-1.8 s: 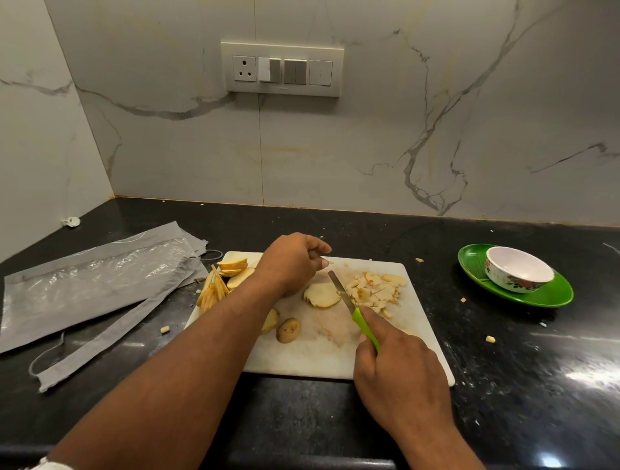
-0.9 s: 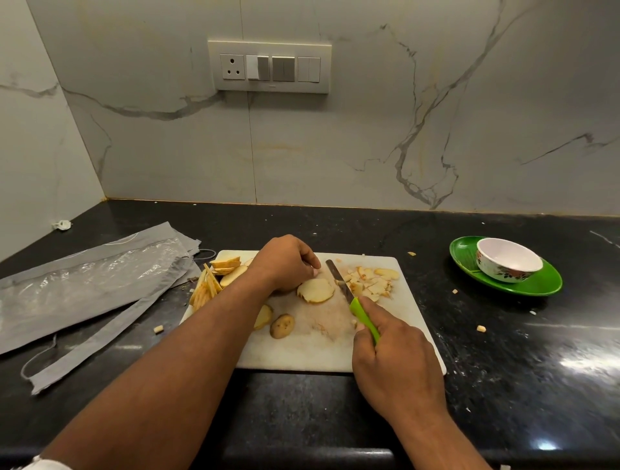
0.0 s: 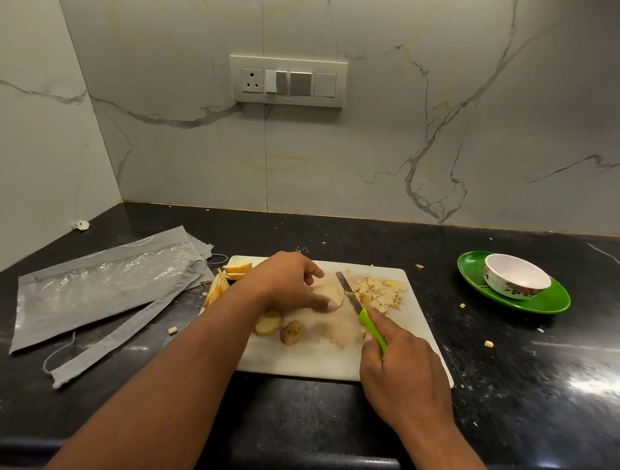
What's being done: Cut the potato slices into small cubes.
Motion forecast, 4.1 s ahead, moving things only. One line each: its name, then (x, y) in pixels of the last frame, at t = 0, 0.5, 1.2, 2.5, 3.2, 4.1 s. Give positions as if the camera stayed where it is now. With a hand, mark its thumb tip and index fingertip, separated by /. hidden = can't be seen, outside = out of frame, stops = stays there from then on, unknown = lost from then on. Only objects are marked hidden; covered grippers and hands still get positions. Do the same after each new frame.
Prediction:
knife with green handle: (361, 312) (351, 308) (363, 330) (350, 351) (339, 346) (334, 349)
left hand: (335, 298)/(326, 271) (337, 303)/(330, 283) (335, 303)/(328, 288) (323, 300)/(322, 290) (321, 300)/(318, 292) (314, 297)/(316, 293)
right hand: (369, 327)/(368, 291) (360, 321)/(352, 287) (373, 350)/(361, 308) (350, 366)/(350, 313) (337, 368)/(340, 312) (333, 374)/(340, 316)

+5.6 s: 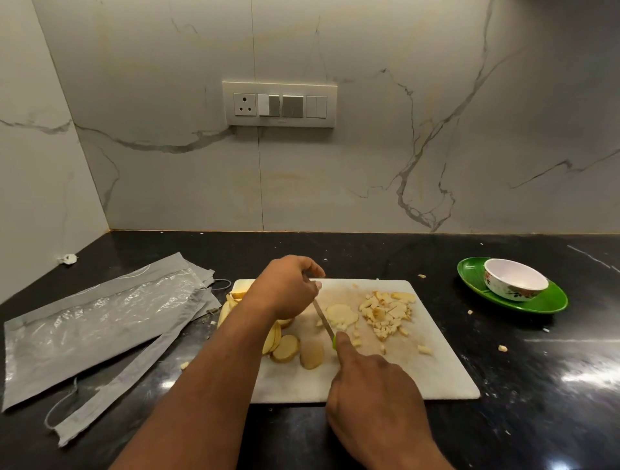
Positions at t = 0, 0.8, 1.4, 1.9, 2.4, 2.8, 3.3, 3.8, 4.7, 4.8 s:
knife with green handle: (333, 337) (361, 337) (359, 331) (358, 335) (358, 336) (358, 337) (358, 337) (369, 326) (359, 341) (376, 336)
round potato slice: (339, 316) (361, 314) hidden hidden hidden hidden hidden hidden hidden hidden
round potato slice: hidden hidden (280, 316) (280, 316) (282, 313) (286, 315) (287, 315) (317, 307) (323, 294) (325, 303)
left hand: (319, 282)/(326, 273) (324, 295)/(331, 293) (319, 277)/(319, 267) (288, 287)/(287, 277) (293, 315)/(280, 297) (297, 317)/(280, 304) (302, 319)/(287, 300) (335, 303)/(340, 278) (321, 273)/(323, 270) (319, 281)/(325, 278)
right hand: (340, 359)/(338, 311) (374, 357)/(369, 310) (373, 350)/(368, 306) (370, 348)/(363, 306) (372, 344)/(366, 306) (371, 344)/(367, 306) (369, 346)/(364, 309) (380, 341)/(374, 303) (370, 356)/(362, 314) (387, 357)/(382, 311)

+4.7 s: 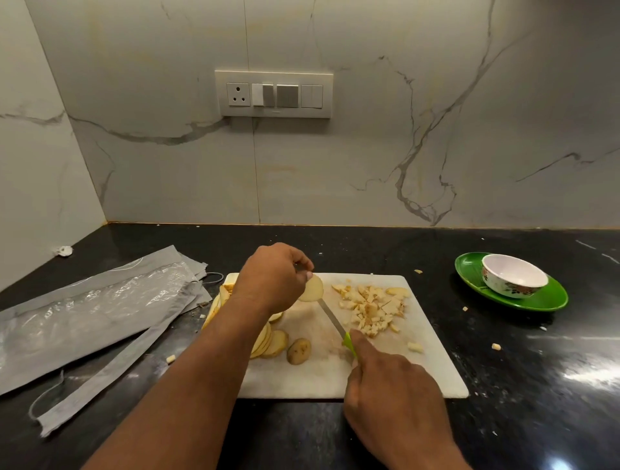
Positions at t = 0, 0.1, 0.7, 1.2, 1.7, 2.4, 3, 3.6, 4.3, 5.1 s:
knife with green handle: (346, 337) (363, 332) (362, 343) (336, 324) (333, 316) (328, 320) (324, 320) (319, 320) (319, 332) (331, 369)
round potato slice: (310, 289) (312, 298) (317, 306) stops
left hand: (310, 268)/(314, 264) (309, 276)/(316, 273) (317, 312)/(314, 288) (320, 310)/(313, 295) (319, 311)/(311, 294) (320, 311)/(310, 298) (310, 309)/(307, 300) (311, 310)/(304, 302) (309, 311)/(301, 303) (305, 310)/(299, 301)
right hand: (355, 353)/(350, 309) (373, 354)/(370, 307) (369, 364)/(370, 313) (345, 345)/(341, 301) (341, 332)/(337, 291) (334, 341)/(332, 298) (332, 343)/(327, 298) (325, 345)/(324, 300) (322, 357)/(321, 310) (315, 403)/(333, 339)

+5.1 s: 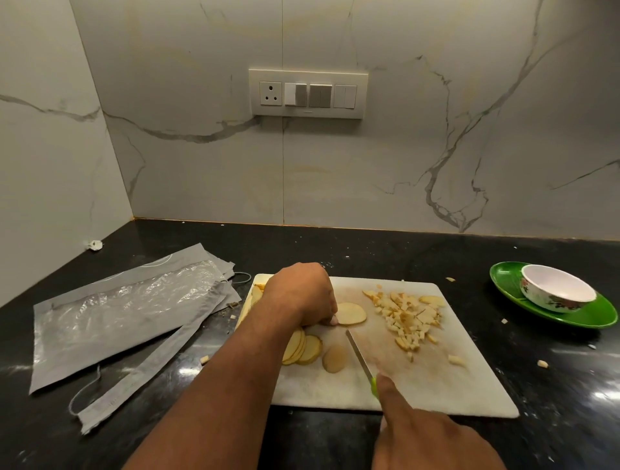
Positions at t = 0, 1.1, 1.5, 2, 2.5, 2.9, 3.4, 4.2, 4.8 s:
knife with green handle: (372, 380) (348, 337) (401, 335) (416, 327) (415, 330) (403, 338) (388, 341) (389, 342) (369, 348)
left hand: (336, 315)/(329, 306) (331, 316)/(326, 310) (352, 322)/(332, 305) (378, 314)/(364, 299) (361, 335)/(361, 297) (358, 334)/(352, 300) (351, 334)/(351, 298) (351, 330)/(350, 299) (352, 329)/(346, 308)
right hand: (358, 416)/(373, 348) (355, 371)/(349, 323) (401, 356)/(397, 301) (423, 353)/(416, 317) (424, 355)/(416, 318) (413, 361)/(405, 318) (400, 360)/(390, 319) (397, 354)/(392, 311) (371, 381)/(368, 329)

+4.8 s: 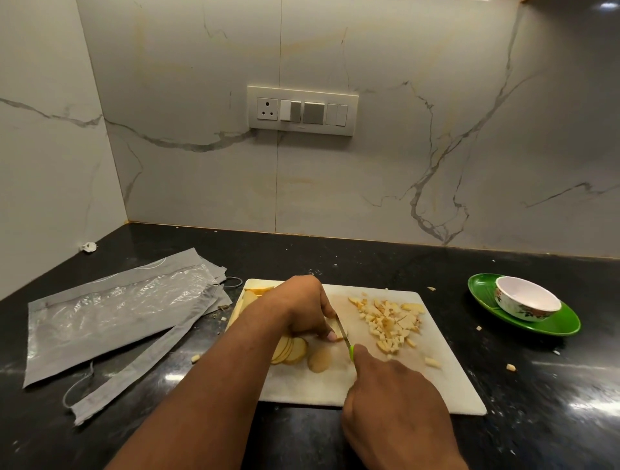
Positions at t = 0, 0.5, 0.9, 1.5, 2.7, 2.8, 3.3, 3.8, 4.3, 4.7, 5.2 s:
knife with green handle: (351, 349) (355, 337) (349, 354) (346, 337) (343, 382) (350, 398) (330, 335) (332, 346) (363, 378) (344, 349) (359, 351)
round potato slice: (334, 329) (337, 327) (336, 328) (335, 328) (335, 328) (336, 328) (336, 325) (337, 329) (337, 329) (345, 328) (363, 328)
left hand: (337, 332)/(332, 313) (334, 330)/(333, 311) (331, 328)/(331, 312) (332, 328)/(331, 314) (325, 321)/(325, 316) (327, 322)/(325, 315) (317, 324)/(317, 305) (319, 325)/(321, 302) (320, 326)/(327, 309) (322, 287)/(325, 284) (324, 293)/(331, 286)
right hand: (351, 378)/(350, 331) (356, 365)/(353, 322) (340, 389)/(347, 337) (345, 366)/(349, 322) (334, 392)/(356, 361) (341, 390)/(361, 373) (329, 368)/(333, 325) (329, 384)/(335, 326) (371, 394)/(360, 364) (348, 373)/(348, 325) (364, 376)/(365, 328)

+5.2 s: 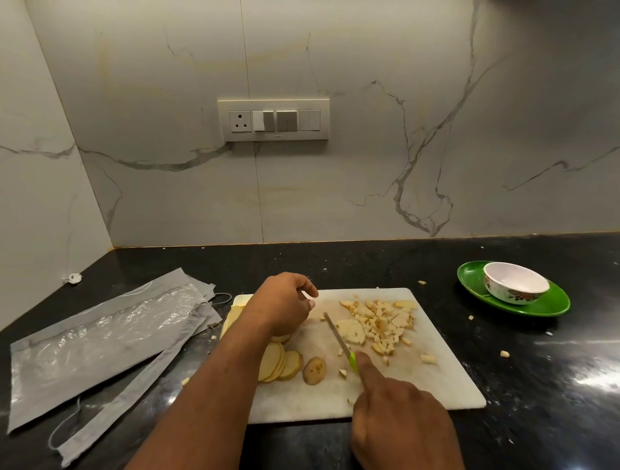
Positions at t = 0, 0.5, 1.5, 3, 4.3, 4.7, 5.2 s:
knife with green handle: (350, 356) (370, 370) (360, 348) (368, 350) (346, 349) (367, 335) (360, 334)
round potato slice: (281, 336) hidden hidden hidden (277, 327) (328, 320) (324, 319)
left hand: (313, 300)/(319, 292) (327, 309)/(331, 298) (311, 290)/(313, 280) (334, 296)/(338, 288) (295, 336)/(279, 317) (341, 296)/(332, 296) (331, 326)/(321, 305)
right hand: (356, 381)/(354, 332) (380, 391)/(372, 338) (372, 364)/(365, 319) (383, 370)/(373, 325) (359, 356)/(352, 327) (378, 347)/(374, 321) (371, 346)/(364, 310)

